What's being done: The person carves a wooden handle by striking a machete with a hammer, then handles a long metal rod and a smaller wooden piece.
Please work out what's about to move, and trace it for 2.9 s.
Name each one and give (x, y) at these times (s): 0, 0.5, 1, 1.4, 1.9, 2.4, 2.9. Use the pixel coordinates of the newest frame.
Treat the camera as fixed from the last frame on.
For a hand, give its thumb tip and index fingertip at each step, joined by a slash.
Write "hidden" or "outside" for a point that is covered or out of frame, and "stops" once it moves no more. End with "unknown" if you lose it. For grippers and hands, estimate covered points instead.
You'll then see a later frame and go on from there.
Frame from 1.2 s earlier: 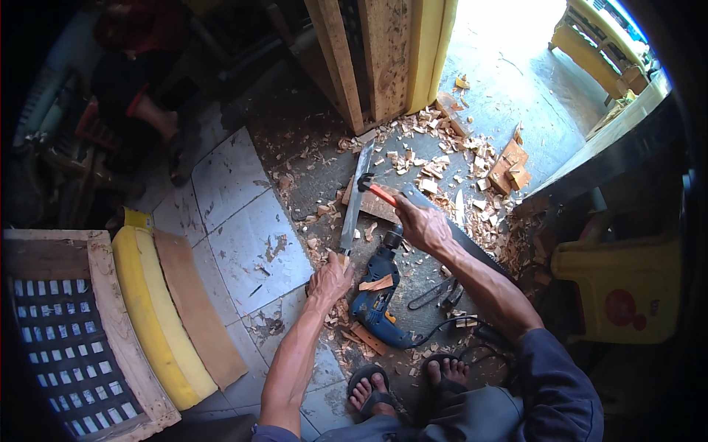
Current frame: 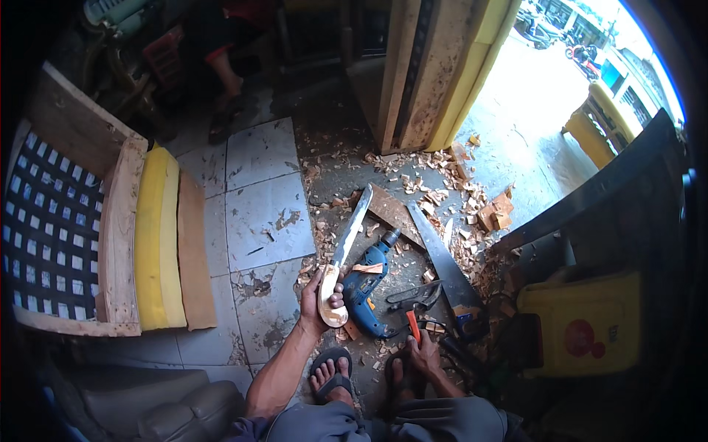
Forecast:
machete with pale wooden handle: (340, 256) (363, 260) (378, 257) (385, 243) (385, 235) (386, 233) (384, 228)
left hand: (320, 269)/(342, 271) (347, 267)/(363, 260) (364, 259)/(374, 250) (372, 247)/(382, 239) (371, 238)/(383, 233) (371, 232)/(386, 228) (369, 228)/(384, 228)

